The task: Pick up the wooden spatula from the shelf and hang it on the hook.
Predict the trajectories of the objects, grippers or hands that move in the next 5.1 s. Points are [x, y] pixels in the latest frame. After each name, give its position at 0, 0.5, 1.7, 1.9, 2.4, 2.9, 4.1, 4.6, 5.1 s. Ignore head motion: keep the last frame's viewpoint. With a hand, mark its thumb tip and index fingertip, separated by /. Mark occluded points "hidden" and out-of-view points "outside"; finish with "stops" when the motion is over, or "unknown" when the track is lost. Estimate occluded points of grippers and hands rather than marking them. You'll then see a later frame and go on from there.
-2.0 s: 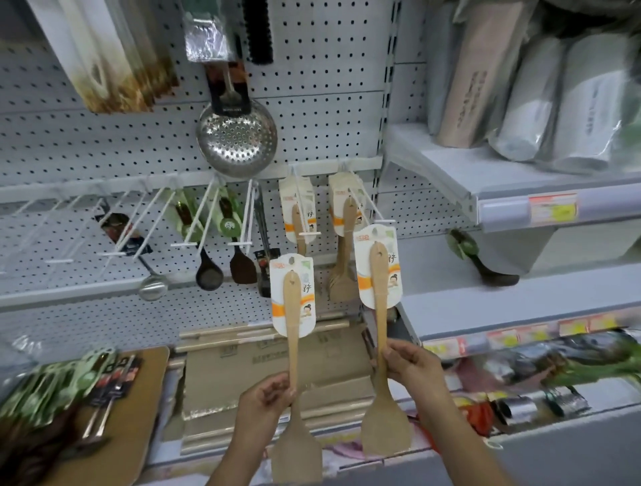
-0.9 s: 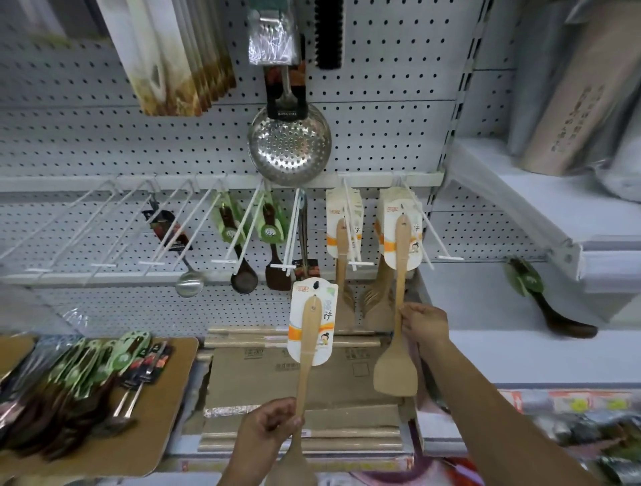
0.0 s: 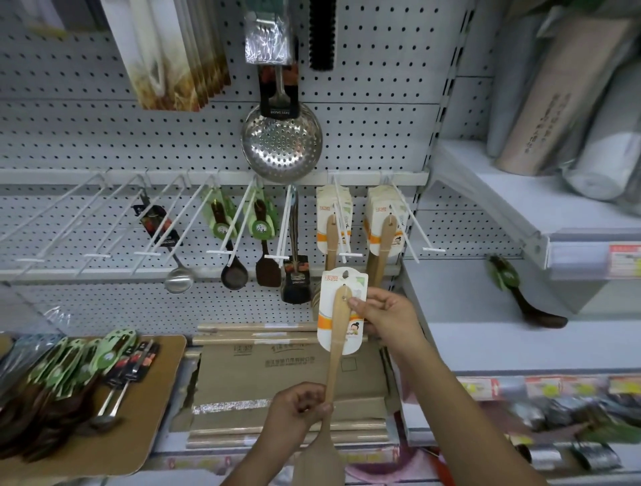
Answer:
wooden spatula with white card label: [332, 383] [337, 376] [337, 295] [339, 287] [334, 269] [334, 269] hidden hidden hidden
left hand: [333, 411]/[328, 400] [337, 404]/[338, 395] [334, 307]/[338, 303] [330, 306]/[336, 303] [276, 321]/[267, 312] [49, 460]/[5, 456] outside outside outside
right hand: [350, 303]/[349, 293] [356, 297]/[354, 286] [340, 218]/[343, 235] [343, 217]/[345, 233] [341, 293]/[347, 303] [116, 434]/[124, 383] outside outside outside

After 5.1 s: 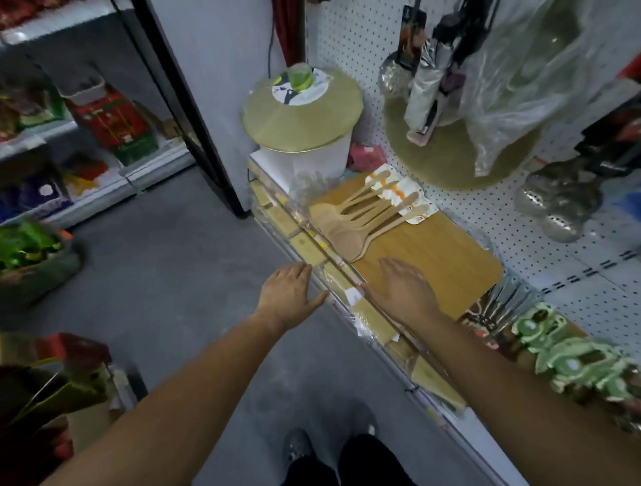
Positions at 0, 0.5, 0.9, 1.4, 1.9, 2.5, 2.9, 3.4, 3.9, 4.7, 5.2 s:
wooden spatula with white card label: [376, 222] [376, 222] [376, 222] [378, 222] [383, 236] [401, 255] [398, 261] [416, 318] outside outside hidden
wooden spatula with white card label: hidden hidden hidden [375, 217] [377, 219] [373, 225] [367, 233] [389, 275] outside outside outside
left hand: [326, 288]/[308, 261] [361, 244]/[348, 230] [364, 227]/[355, 218] [359, 216]/[353, 215] [377, 216]/[375, 214] [372, 220]/[375, 216] [354, 237]/[363, 230] [374, 279]/[389, 274] outside outside outside
right hand: [363, 283]/[381, 259] [381, 254]/[402, 248] [379, 240]/[398, 239] [370, 218]/[375, 227] [375, 235]/[381, 240] [391, 257]/[396, 258] [382, 268]/[390, 267] [394, 323]/[401, 324] outside outside unknown

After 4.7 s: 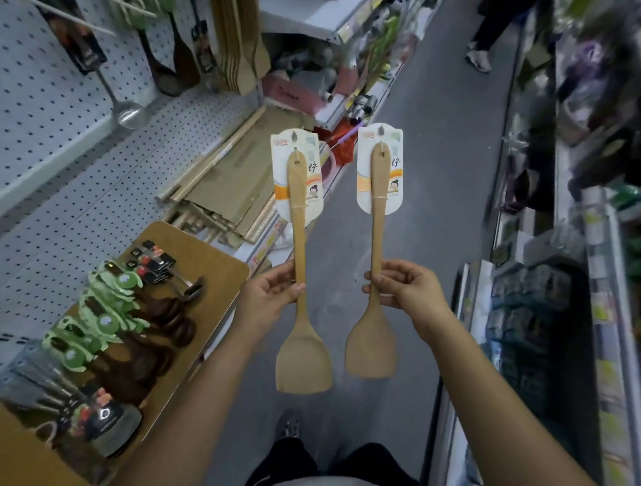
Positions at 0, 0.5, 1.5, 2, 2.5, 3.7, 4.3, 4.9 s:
wooden spatula with white card label: [377, 252] [429, 161] [358, 51] [340, 36] [331, 40] outside stops
wooden spatula with white card label: [299, 262] [356, 177] [316, 87] [324, 63] [319, 60] [319, 56] [326, 35] [319, 37]
left hand: [302, 288]/[297, 263] [368, 194]/[358, 176] [330, 90]/[325, 78] [343, 60]/[337, 50] [336, 59]/[331, 45] [338, 50]/[331, 47] [337, 49]/[331, 38] [330, 51]/[323, 42]
right hand: [377, 280]/[376, 269] [433, 184]/[428, 179] [370, 47]/[364, 49] [355, 18]/[351, 22] [344, 24]/[341, 25] outside outside outside

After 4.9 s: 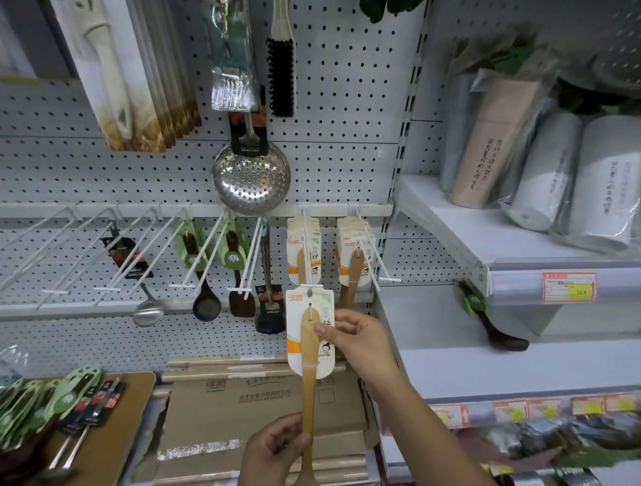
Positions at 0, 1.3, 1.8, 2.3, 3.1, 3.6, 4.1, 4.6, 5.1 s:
wooden spatula with white card label: [309, 414] [301, 320] [305, 300] stops
left hand: [309, 445]/[310, 424] [296, 350]/[296, 326] [229, 363]/[214, 343] outside outside outside outside outside outside
right hand: [318, 330]/[319, 318] [309, 261]/[314, 263] [295, 339]/[304, 331] outside/[103, 428] outside outside outside outside outside

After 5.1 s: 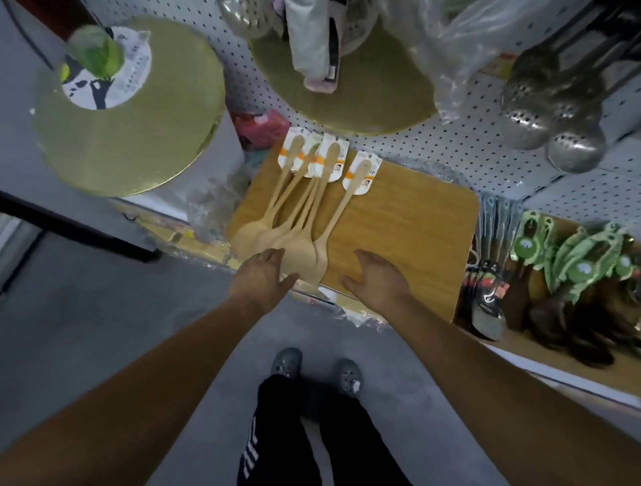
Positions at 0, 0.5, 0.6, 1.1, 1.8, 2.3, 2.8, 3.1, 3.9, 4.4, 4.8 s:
wooden spatula with white card label: [316, 205] [316, 205] [316, 205] [314, 204] [318, 230] [402, 352] outside outside outside hidden outside
wooden spatula with white card label: [285, 195] [285, 195] [285, 195] [276, 195] [262, 213] [340, 286] outside outside outside outside outside
left hand: [296, 274]/[280, 249] [272, 214]/[266, 206] [278, 210]/[271, 200] [264, 205]/[272, 201] [259, 227]/[256, 217] [320, 320]/[328, 308] outside outside outside outside outside
right hand: [340, 275]/[359, 249] [310, 219]/[328, 214] [306, 212]/[325, 209] [300, 208]/[312, 209] [314, 245]/[320, 238] [387, 364]/[391, 357] outside outside outside outside outside

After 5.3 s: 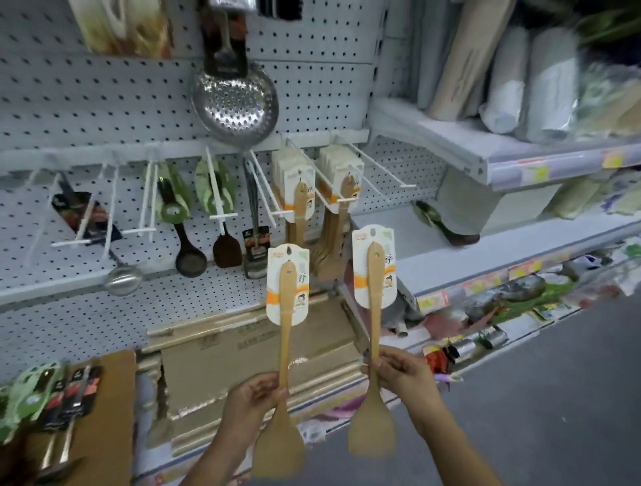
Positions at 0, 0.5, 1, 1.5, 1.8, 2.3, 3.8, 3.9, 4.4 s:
wooden spatula with white card label: [375, 342] [433, 289] [392, 240] [367, 203] stops
wooden spatula with white card label: [284, 361] [318, 352] [311, 339] [310, 326] [323, 318] [343, 317] [328, 286] [322, 276] [310, 247]
left hand: [285, 397]/[283, 383] [328, 385]/[322, 374] [321, 371]/[313, 361] [319, 357]/[315, 349] [332, 347]/[326, 339] [347, 353]/[341, 349] [332, 316]/[330, 313] [326, 305]/[324, 302] [313, 279]/[315, 272]
right hand: [378, 364]/[371, 359] [402, 316]/[396, 309] [371, 265]/[367, 264] [356, 262]/[351, 258] [342, 234]/[333, 235] [344, 254]/[338, 246] [324, 223]/[324, 222] [319, 215]/[318, 213] [306, 193]/[309, 196]

